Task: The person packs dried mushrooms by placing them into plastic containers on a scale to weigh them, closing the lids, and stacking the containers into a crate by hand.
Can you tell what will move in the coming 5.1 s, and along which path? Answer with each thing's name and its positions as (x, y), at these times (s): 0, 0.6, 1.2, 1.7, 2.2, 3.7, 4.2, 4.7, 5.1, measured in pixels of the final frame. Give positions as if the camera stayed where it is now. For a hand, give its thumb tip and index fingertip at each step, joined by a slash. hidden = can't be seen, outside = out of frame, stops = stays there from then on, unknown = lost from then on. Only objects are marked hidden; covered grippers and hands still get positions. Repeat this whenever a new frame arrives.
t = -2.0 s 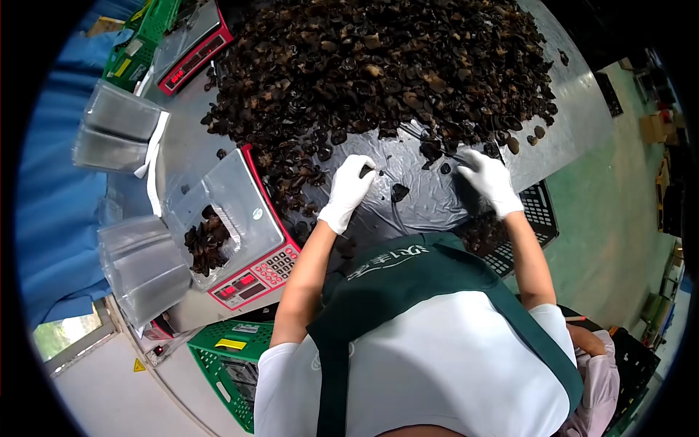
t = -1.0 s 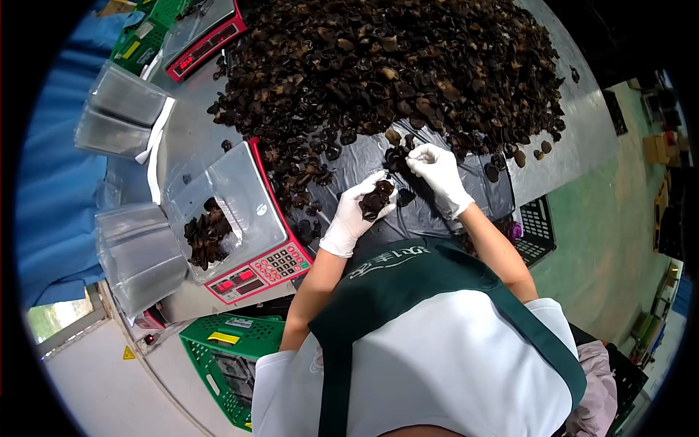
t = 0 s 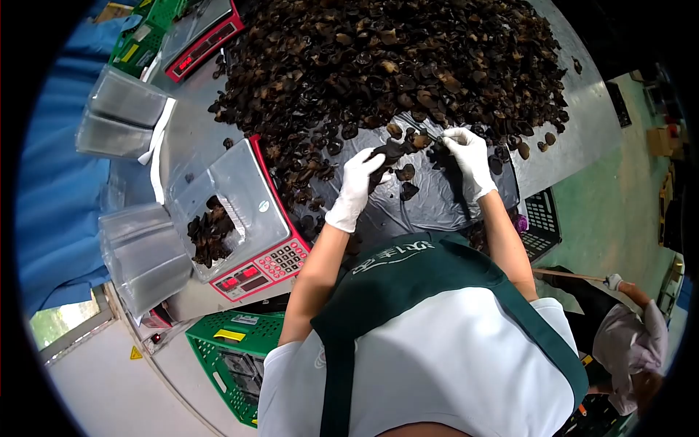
handful of dried mushrooms: (383, 162) (367, 191) (364, 190) (311, 184) (238, 212) (199, 254) (199, 254) hidden hidden
left hand: (380, 156)/(386, 150) (345, 184)/(370, 167) (344, 187)/(361, 165) (290, 182)/(296, 155) (223, 215)/(218, 187) (190, 253)/(178, 245) (207, 247)/(189, 238) (190, 249)/(177, 237) (160, 230)/(158, 219)
right hand: (444, 140)/(443, 136) (417, 147)/(422, 132) (393, 160)/(387, 147) (341, 221)/(335, 209) (348, 209)/(339, 201) (347, 258)/(338, 240) (319, 201)/(320, 189) (209, 223)/(189, 209) (233, 190)/(229, 169)

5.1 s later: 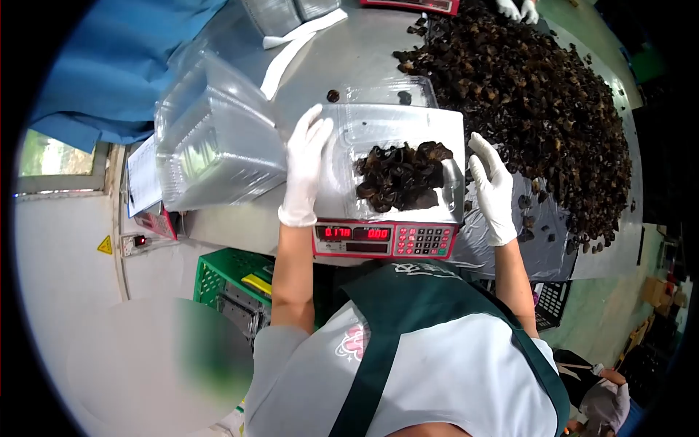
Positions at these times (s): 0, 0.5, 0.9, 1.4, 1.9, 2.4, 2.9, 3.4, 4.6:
clear plastic clamshell container: (404, 175) (396, 176) (430, 167) (416, 176) (420, 242) (393, 264) (353, 293) (318, 341) (254, 359)
left hand: (330, 124)/(318, 108) (343, 109)/(338, 96) (349, 190)/(352, 176) (351, 210)/(351, 208) (359, 215)/(350, 199) (339, 233)/(327, 232) (307, 262)/(292, 262) (282, 320)/(290, 305) (182, 294)/(160, 290)
right hand: (473, 157)/(475, 136) (416, 189)/(424, 143) (471, 185)/(471, 165) (449, 206)/(446, 204) (467, 210)/(471, 206) (448, 218)/(454, 223) (412, 237)/(409, 242) (353, 277)/(350, 275) (365, 282)/(363, 277)

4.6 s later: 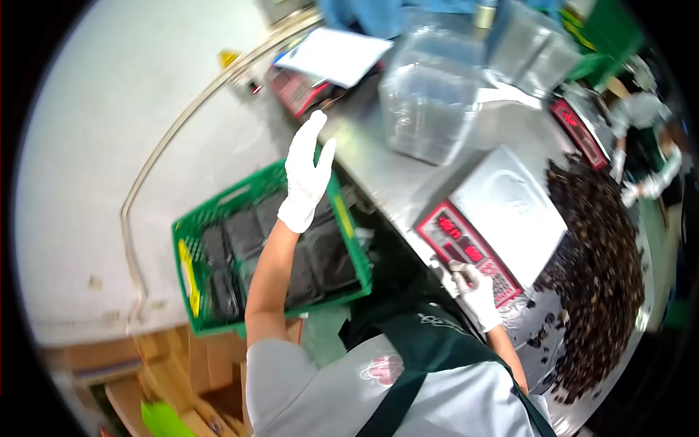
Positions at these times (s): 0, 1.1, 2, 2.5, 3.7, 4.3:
clear plastic clamshell container: hidden (551, 112) (518, 220) stops
left hand: (332, 143)/(323, 118) (519, 156)/(525, 156) (530, 354)/(553, 337) (576, 315)/(585, 311) (566, 328)/(581, 307) (530, 335)/(543, 324)
right hand: (455, 274)/(454, 269) (526, 348)/(524, 343) (560, 361)/(566, 370) (579, 328)/(586, 324) (579, 323)/(580, 327) (543, 348)/(547, 345)

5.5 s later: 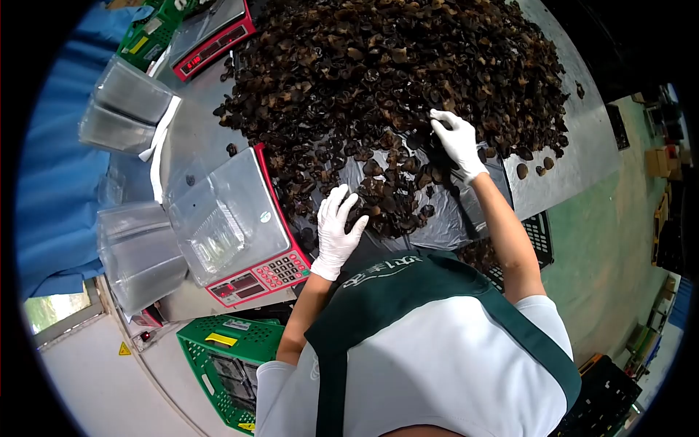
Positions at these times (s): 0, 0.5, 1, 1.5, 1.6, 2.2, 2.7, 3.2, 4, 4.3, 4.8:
right hand: (433, 122)/(434, 115) (464, 153)/(462, 154) (457, 134)/(447, 142) (434, 163)/(434, 156) (445, 159)/(443, 153) (489, 198)/(495, 176) (434, 209)/(442, 192) (414, 194)/(416, 188) (424, 210)/(426, 194) (462, 231)/(463, 221) (443, 205)/(455, 168)

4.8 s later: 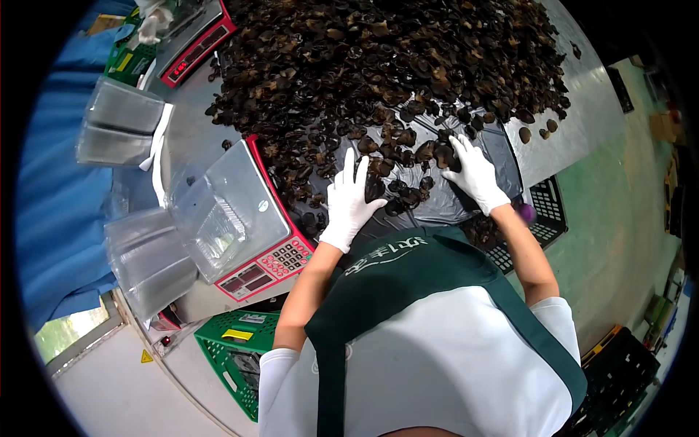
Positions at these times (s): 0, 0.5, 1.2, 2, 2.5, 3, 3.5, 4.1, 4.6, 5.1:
handful of dried mushrooms: (379, 169) (391, 143) (354, 140) (218, 225) (216, 225) (216, 225) (216, 225) (216, 225) hidden hidden
handful of dried mushrooms: hidden hidden (402, 192) (375, 191) (388, 151) (387, 133) (361, 171) (298, 179) (215, 225) (214, 230)
left hand: (381, 204)/(364, 156) (393, 161)/(384, 116) (365, 146)/(358, 134) (230, 231)/(194, 219) (378, 209)/(352, 163) (390, 148)/(382, 134) (342, 166)/(359, 155) (272, 170)/(290, 151) (219, 221)/(208, 215) (320, 160)/(306, 140)
right hand: (445, 175)/(452, 136) (396, 152)/(387, 128) (366, 132)/(364, 106) (390, 209)/(381, 169) (404, 155)/(402, 141) (393, 127)/(392, 110) (371, 178)/(362, 164) (408, 146)/(412, 121) (380, 161)/(380, 127) (404, 139)/(405, 130)

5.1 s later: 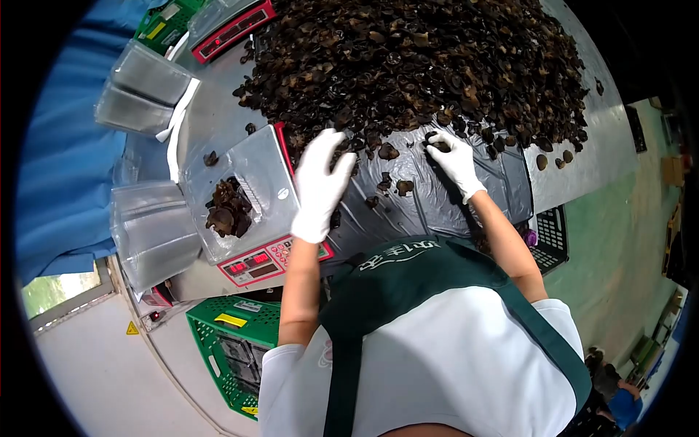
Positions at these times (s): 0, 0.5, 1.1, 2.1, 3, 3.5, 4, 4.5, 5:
handful of dried mushrooms: hidden (408, 125) (423, 158) (384, 170) (220, 206) (227, 201) (221, 210) (216, 209) (215, 213)
left hand: (350, 157)/(340, 135) (408, 146)/(403, 125) (418, 193)/(413, 160) (367, 156)/(381, 148) (232, 208)/(212, 199) (234, 207)/(221, 197) (213, 215)/(206, 215) (206, 219)/(201, 219) (187, 224)/(184, 215)
right hand: (429, 149)/(431, 141) (416, 119)/(419, 101) (432, 162)/(446, 136) (405, 169)/(403, 148) (409, 169)/(407, 160) (393, 174)/(390, 165) (250, 198)/(251, 187) (235, 194)/(236, 186) (240, 194)/(244, 186)

